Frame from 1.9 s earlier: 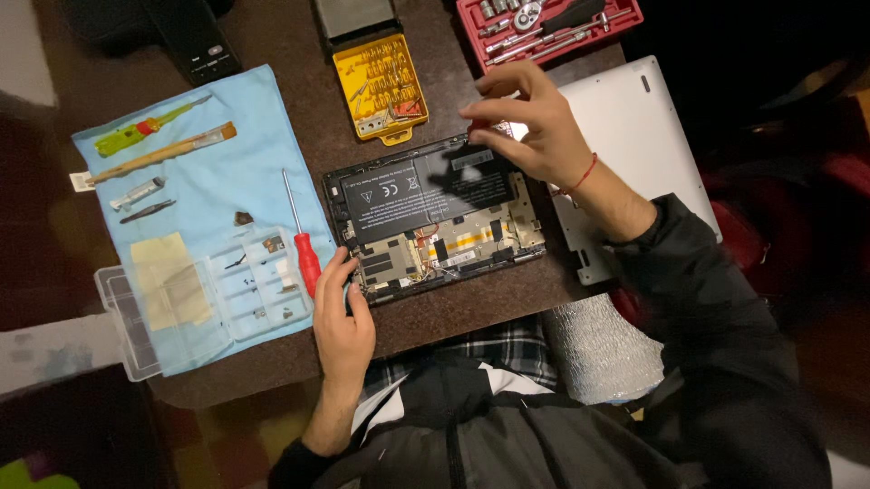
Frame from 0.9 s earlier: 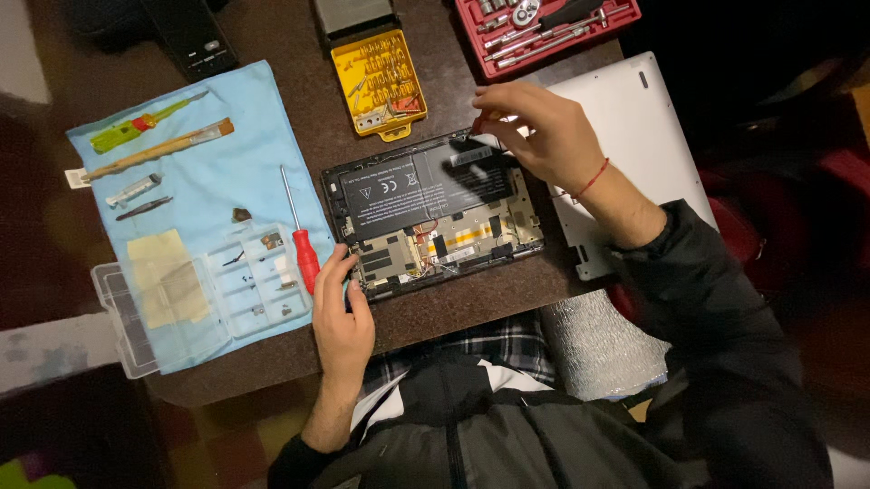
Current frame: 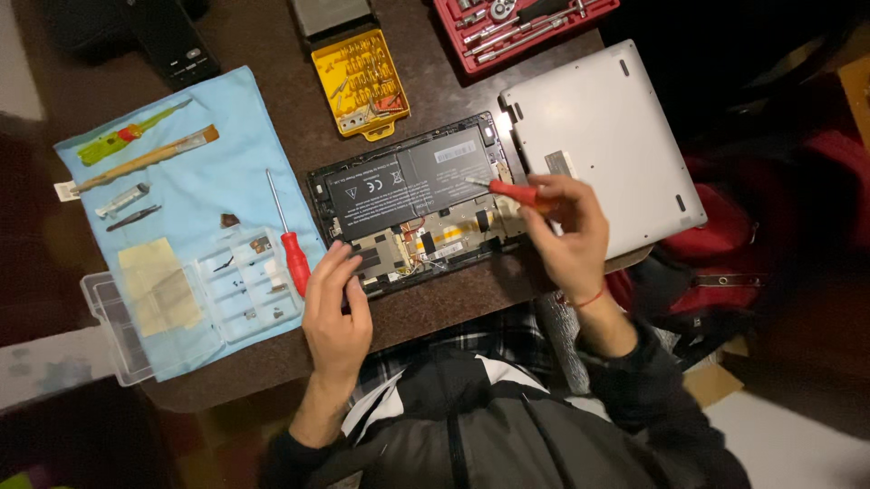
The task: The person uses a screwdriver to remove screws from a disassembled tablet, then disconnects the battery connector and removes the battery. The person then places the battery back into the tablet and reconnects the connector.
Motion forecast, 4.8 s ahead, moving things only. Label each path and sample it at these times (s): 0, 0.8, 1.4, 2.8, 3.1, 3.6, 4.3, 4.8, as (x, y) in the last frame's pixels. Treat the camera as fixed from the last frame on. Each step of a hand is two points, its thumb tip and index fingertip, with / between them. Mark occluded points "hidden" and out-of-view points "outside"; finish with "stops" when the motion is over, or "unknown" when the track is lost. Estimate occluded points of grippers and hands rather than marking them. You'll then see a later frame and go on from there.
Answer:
red and yellow screwdriver: (517, 193) (468, 220) (422, 124) (432, 110) (433, 110) (430, 108) (380, 147) (366, 199)
left hand: (352, 275)/(360, 258) (478, 237)/(458, 214) (427, 127)/(424, 114) (436, 115)/(431, 96) (436, 114)/(432, 96) (434, 110)/(429, 94) (369, 157)/(360, 128) (359, 213)/(332, 177)
right hand: (517, 205)/(544, 188) (467, 253)/(487, 244) (486, 257)/(489, 250) (497, 250)/(498, 248) (497, 249)/(499, 248) (497, 248)/(499, 248) (483, 228)/(485, 212) (431, 216)/(433, 190)

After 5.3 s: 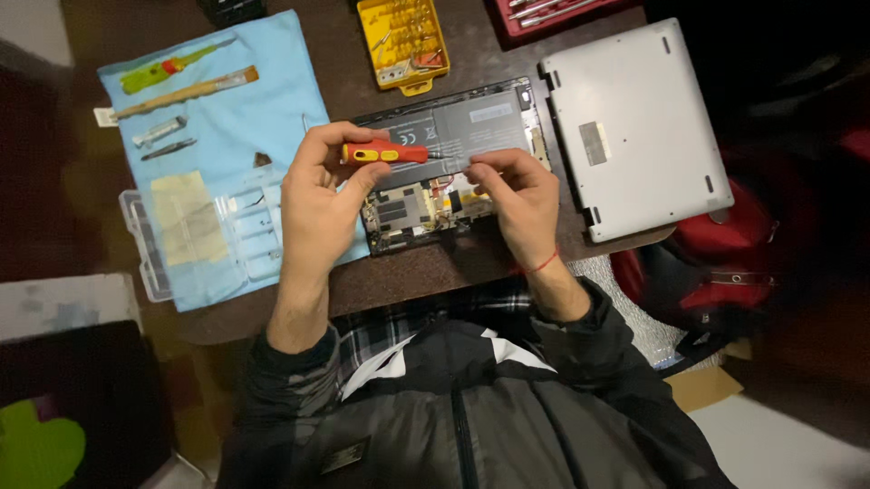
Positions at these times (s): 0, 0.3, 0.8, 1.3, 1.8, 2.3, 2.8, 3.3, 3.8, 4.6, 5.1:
red and yellow screwdriver: (396, 153) (332, 194) (340, 230) stops
left hand: (391, 165)/(365, 135) (339, 208)/(304, 204) (350, 247)/(339, 249) (360, 256)/(356, 243) (363, 259)/(359, 241) (379, 267)/(378, 260) (306, 259)/(305, 258) (221, 232)/(225, 223) (228, 219)/(226, 195) (270, 221)/(263, 206) (343, 232)/(345, 222)
right hand: (473, 163)/(476, 155) (479, 193)/(482, 186) (449, 237)/(447, 233) (446, 239)/(443, 234) (415, 235)/(409, 233) (387, 259)/(385, 266) (413, 247)/(401, 240) (443, 242)/(440, 237) (446, 240)/(447, 237) (443, 238)/(441, 237) (452, 238)/(446, 239)

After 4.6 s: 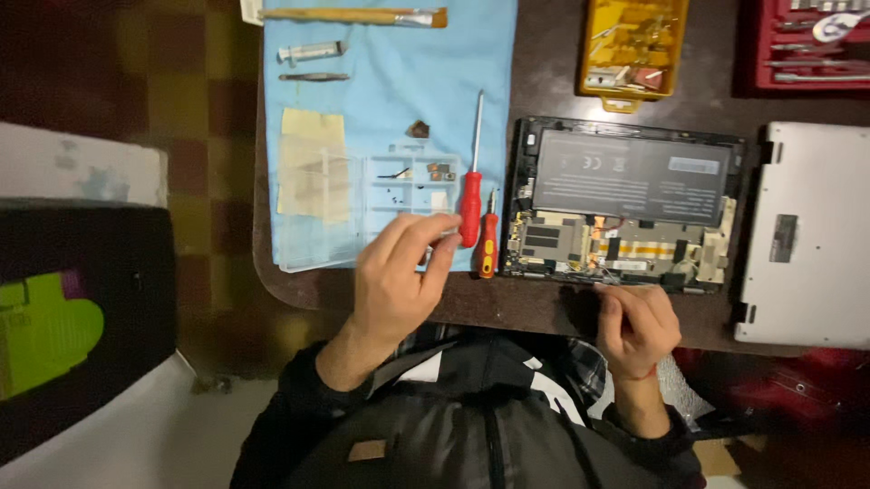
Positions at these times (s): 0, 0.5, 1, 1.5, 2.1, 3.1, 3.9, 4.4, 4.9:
left hand: (461, 234)/(464, 217) (521, 263)/(530, 255) (520, 266)/(536, 260) (527, 253)/(541, 249) (548, 202)/(560, 192) (516, 282)/(520, 236) (529, 222)/(530, 197) (554, 167)/(564, 153) (540, 152)/(565, 119)
right hand: (608, 295)/(599, 289) (628, 306)/(613, 299) (682, 305)/(673, 298) (685, 304)/(676, 298) (686, 301)/(677, 293) (675, 296)/(666, 290) stops

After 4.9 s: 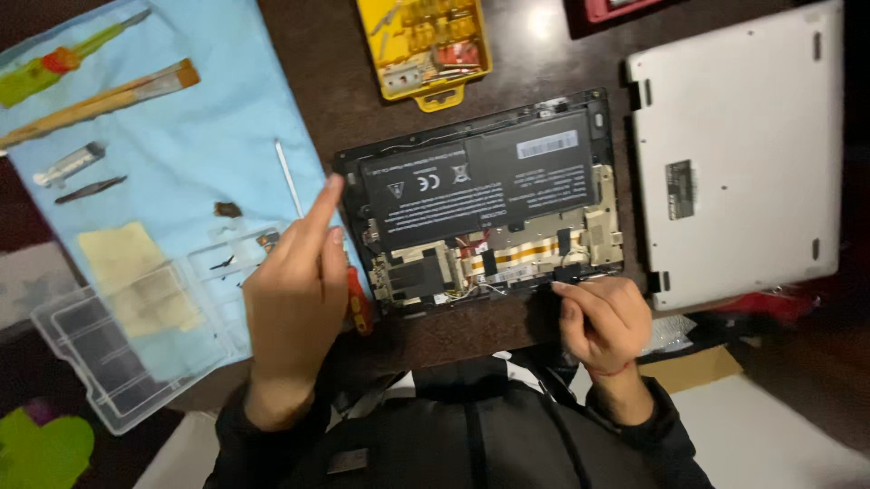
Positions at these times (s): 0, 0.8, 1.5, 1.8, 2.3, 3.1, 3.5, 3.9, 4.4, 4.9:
left hand: (327, 229)/(342, 179) (324, 235)/(341, 220) (353, 230)/(357, 214) (362, 225)/(360, 212) (366, 223)/(364, 214) (364, 219)/(365, 211) (365, 221)/(364, 214) (365, 222)/(364, 216) (366, 221)/(366, 217) (359, 225)/(364, 213)
right hand: (564, 298)/(556, 289) (561, 293)/(555, 281) (562, 299)/(555, 288) (563, 303)/(555, 293) (578, 293)/(570, 285) (621, 185)/(605, 158) (620, 187)/(600, 159) (621, 187)/(603, 161) (617, 165)/(610, 149) (605, 155)/(603, 149)

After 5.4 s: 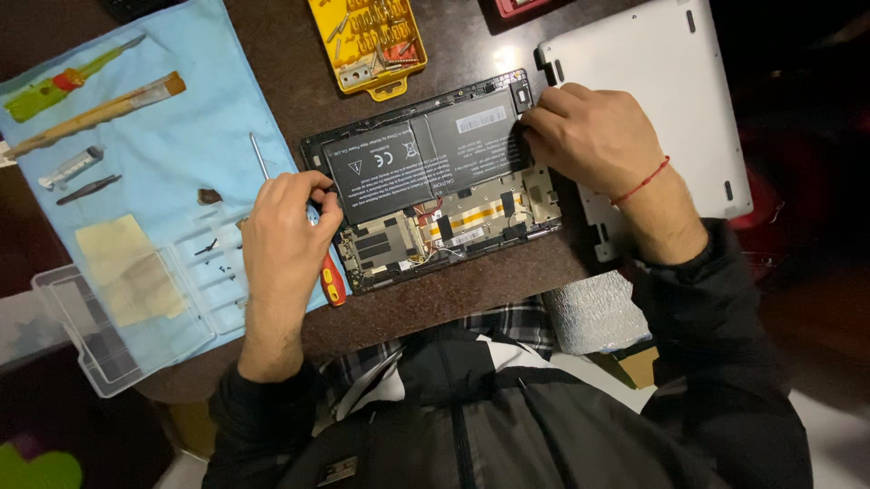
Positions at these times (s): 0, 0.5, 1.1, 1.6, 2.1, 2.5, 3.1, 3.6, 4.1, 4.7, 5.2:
right hand: (528, 122)/(539, 126) (532, 120)/(533, 115) (529, 128)/(530, 119) (535, 130)/(527, 117) (530, 126)/(536, 117) (534, 124)/(545, 120) (539, 135)/(533, 122) (530, 121)/(527, 120) (529, 120)/(532, 116) (529, 126)/(533, 117) (535, 125)/(534, 119)

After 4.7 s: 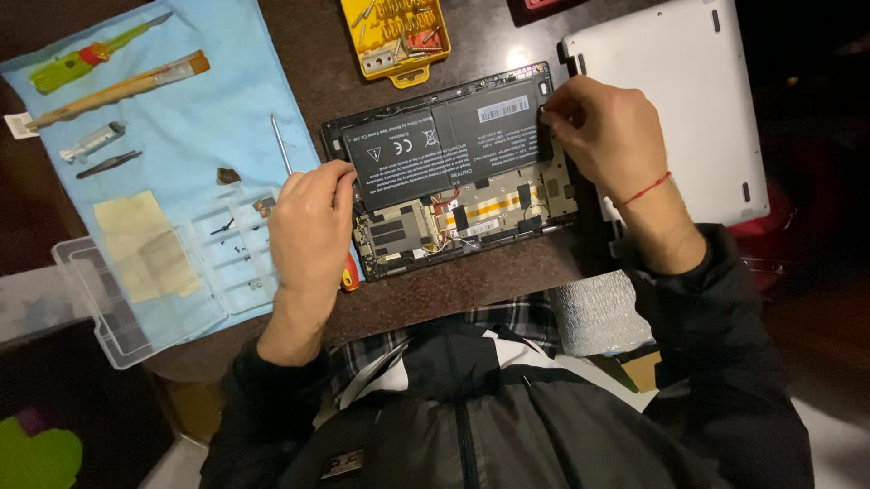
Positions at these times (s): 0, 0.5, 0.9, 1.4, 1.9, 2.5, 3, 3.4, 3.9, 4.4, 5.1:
red and yellow screwdriver: (349, 272) (349, 272) (349, 272) (349, 272) (326, 261) (472, 265) (482, 254) (475, 256) (469, 253) stops
left hand: (348, 177)/(349, 172) (347, 177)/(349, 172) (337, 173)/(339, 167) (360, 298)/(341, 264) (340, 290)/(331, 275) (392, 316)/(380, 301) (356, 280)/(362, 267) (372, 271)/(366, 260) (369, 276)/(366, 267) stops
right hand: (547, 118)/(552, 109) (553, 117)/(552, 111) (550, 139)/(554, 136) (452, 282)/(449, 284) (417, 293)/(408, 290) (448, 270)/(449, 248) (463, 251)/(477, 241) (457, 254)/(470, 241) stops

